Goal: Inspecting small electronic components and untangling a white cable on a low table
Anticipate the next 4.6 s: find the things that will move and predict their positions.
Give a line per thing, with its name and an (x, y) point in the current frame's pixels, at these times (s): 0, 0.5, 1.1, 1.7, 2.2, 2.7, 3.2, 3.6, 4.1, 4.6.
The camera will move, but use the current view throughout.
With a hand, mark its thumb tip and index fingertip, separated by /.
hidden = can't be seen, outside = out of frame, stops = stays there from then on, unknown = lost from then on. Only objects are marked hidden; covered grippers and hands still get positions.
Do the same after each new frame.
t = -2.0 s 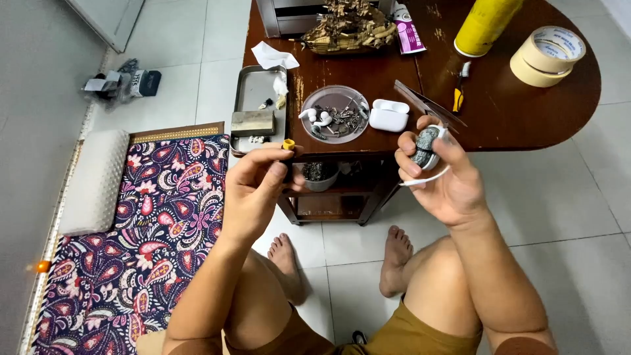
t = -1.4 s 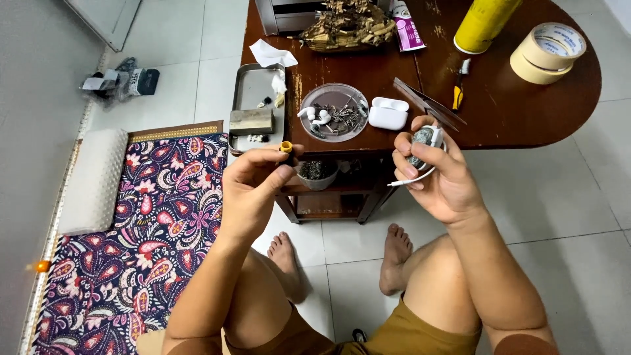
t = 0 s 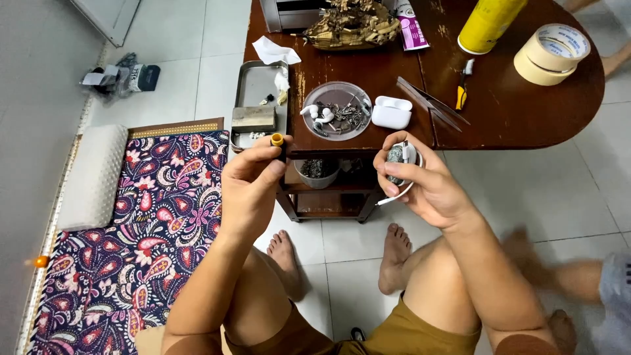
small black and yellow screwdriver handle: (279, 149) (281, 150) (287, 151) (292, 155) (302, 160) (310, 165) (319, 166) (330, 172) (332, 174) (333, 177)
left hand: (281, 164)/(277, 148) (278, 162)/(277, 145) (288, 167)/(284, 149) (298, 172)/(297, 159) (307, 181)/(304, 160) (319, 186)/(318, 161) (313, 172)/(320, 148) (312, 175)/(324, 165) (327, 182)/(332, 148) (323, 177)/(340, 167)
right hand: (389, 165)/(385, 145) (385, 169)/(380, 149) (386, 169)/(381, 149) (383, 172)/(378, 153) (382, 175)/(378, 155) (384, 176)/(378, 155) (385, 175)/(380, 153) (388, 177)/(384, 154) (391, 177)/(386, 153) (393, 180)/(392, 155)

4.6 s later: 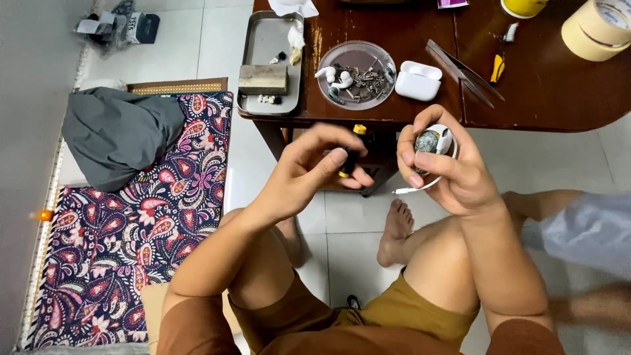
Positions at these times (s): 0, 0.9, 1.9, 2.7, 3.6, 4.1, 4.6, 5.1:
small black and yellow screwdriver handle: (351, 152) (355, 152) (341, 149) (333, 139) (311, 128) (312, 130) (334, 136) (356, 102)
grey stone wrapped in white cable: (432, 147) (416, 155) (392, 168) (402, 158) (417, 148) (431, 142) (438, 130) (486, 65)
left hand: (340, 151)/(359, 141) (355, 172)/(362, 145) (346, 158)/(349, 152) (337, 153)/(337, 154) (314, 138)/(309, 141) (308, 131)/(318, 129) (341, 146)/(348, 131) (359, 110)/(350, 62)
right hand: (418, 158)/(419, 129) (403, 172)/(401, 142) (383, 186)/(379, 141) (416, 165)/(380, 125) (436, 148)/(392, 126) (463, 141)/(398, 107) (430, 142)/(414, 110) (507, 54)/(469, 40)

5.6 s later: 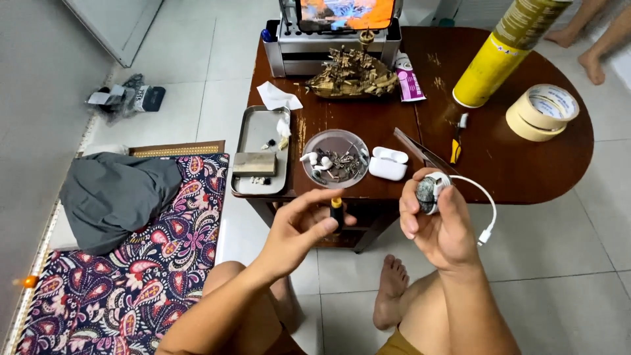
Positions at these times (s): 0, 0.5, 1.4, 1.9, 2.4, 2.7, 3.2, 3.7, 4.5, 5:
small black and yellow screwdriver handle: (337, 213) (328, 210) (332, 209) (334, 212) (335, 209) (337, 211) (330, 207) (331, 213) (343, 229) (343, 230)
grey stone wrapped in white cable: (432, 192) (414, 187) (405, 195) (402, 199) (402, 199) (407, 197) (404, 198) (410, 192) (408, 200) (404, 203)
left hand: (336, 225)/(340, 193) (332, 227)/(331, 211) (330, 218)/(325, 213) (333, 223)/(333, 218) (337, 223)/(343, 218) (339, 226)/(345, 222) (333, 219)/(340, 219) (335, 226)/(335, 222) (339, 244)/(344, 235) (342, 244)/(350, 240)
right hand: (452, 185)/(417, 174) (430, 180)/(400, 170) (417, 190)/(388, 181) (411, 196)/(383, 185) (416, 198)/(385, 185) (426, 196)/(393, 183) (420, 199)/(388, 174) (413, 214)/(392, 161) (416, 211)/(396, 172) (388, 213)/(386, 178)

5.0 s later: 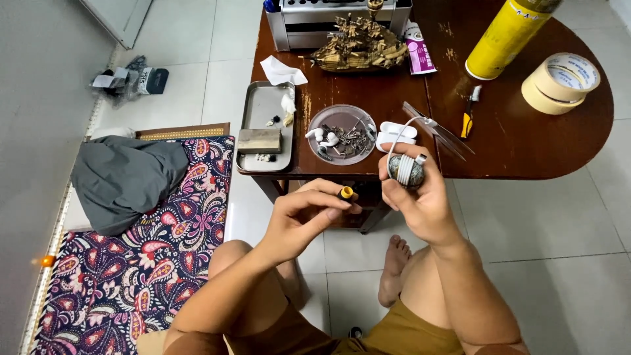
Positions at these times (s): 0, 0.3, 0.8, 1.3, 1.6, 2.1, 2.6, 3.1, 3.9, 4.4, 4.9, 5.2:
small black and yellow screwdriver handle: (344, 198) (347, 205) (346, 206) (339, 200) (332, 198) (317, 188) (307, 176) (300, 173) (286, 168) (290, 171) (299, 177) (293, 179)
grey stone wrapped in white cable: (406, 171) (405, 173) (399, 176) (396, 175) (398, 173) (412, 168) (412, 171) (419, 164) (410, 170) (407, 174) stops
left hand: (343, 212)/(351, 207) (351, 226)/(353, 214) (355, 231)/(354, 218) (336, 208)/(330, 167) (329, 204)/(338, 172) (312, 194)/(323, 166) (299, 183)/(293, 156) (287, 175)/(302, 163) (287, 179)/(288, 163) (287, 178)/(292, 164) (297, 189)/(299, 172) (300, 197)/(292, 177)
right hand: (390, 181)/(388, 146) (387, 180)/(385, 151) (382, 181)/(386, 155) (378, 182)/(387, 160) (389, 178)/(388, 160) (430, 171)/(399, 143) (436, 169)/(398, 152) (446, 144)/(412, 143) (425, 163)/(404, 146) (420, 168)/(391, 150) (407, 168)/(395, 150) (413, 162)/(391, 151)

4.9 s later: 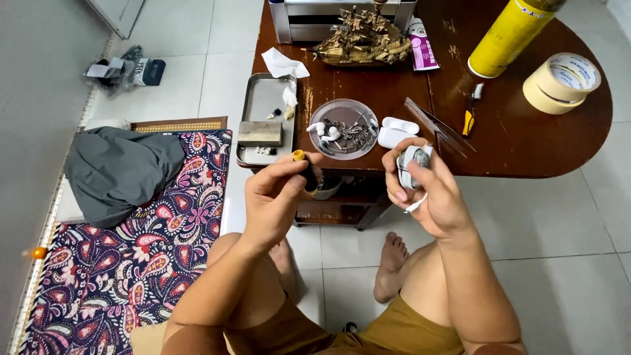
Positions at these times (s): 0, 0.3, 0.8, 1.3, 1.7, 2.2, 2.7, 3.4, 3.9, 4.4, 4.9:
small black and yellow screwdriver handle: (305, 171) (299, 172) (300, 173) (299, 172) (300, 171) (311, 174) (317, 175) (313, 172) (314, 175) (308, 182) (293, 173)
grey stone wrapped in white cable: (414, 167) (410, 169) (404, 173) (403, 177) (399, 175) (410, 172) (421, 167) (416, 169) (414, 170) (415, 168) (427, 162)
left hand: (303, 182)/(305, 165) (305, 190)/(298, 170) (297, 179)/(295, 165) (300, 180)/(294, 177) (290, 172)/(300, 166) (315, 186)/(315, 162) (315, 185)/(314, 176) (312, 185)/(315, 179) (311, 187)/(315, 185) (306, 196)/(305, 188) (295, 188)/(286, 183)
right hand: (413, 164)/(401, 146) (419, 158)/(396, 147) (406, 169)/(384, 149) (412, 169)/(383, 150) (417, 167)/(388, 147) (409, 181)/(398, 142) (414, 173)/(414, 144) (419, 169)/(407, 143) (427, 173)/(399, 144) (429, 175)/(406, 141) (451, 151)/(415, 134)

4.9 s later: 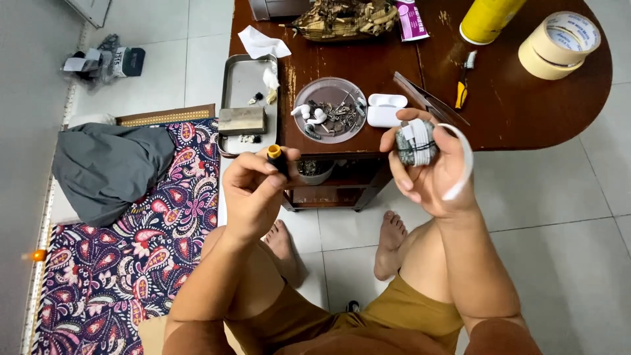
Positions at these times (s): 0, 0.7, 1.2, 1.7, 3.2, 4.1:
small black and yellow screwdriver handle: (278, 163) (285, 156) (288, 158) (302, 165) (315, 179) (307, 165)
grey stone wrapped in white cable: (417, 142) (419, 145) (418, 144) (433, 144) (439, 140) (429, 144)
left hand: (281, 178)/(271, 173) (274, 163)/(280, 162) (285, 169)/(281, 160) (319, 185)/(309, 163) (314, 188)/(321, 184) (304, 174)/(318, 166)
right hand: (441, 129)/(403, 113) (410, 152)/(408, 115) (412, 152)/(411, 115) (403, 161)/(425, 118) (437, 142)/(425, 115) (428, 144)/(403, 108)

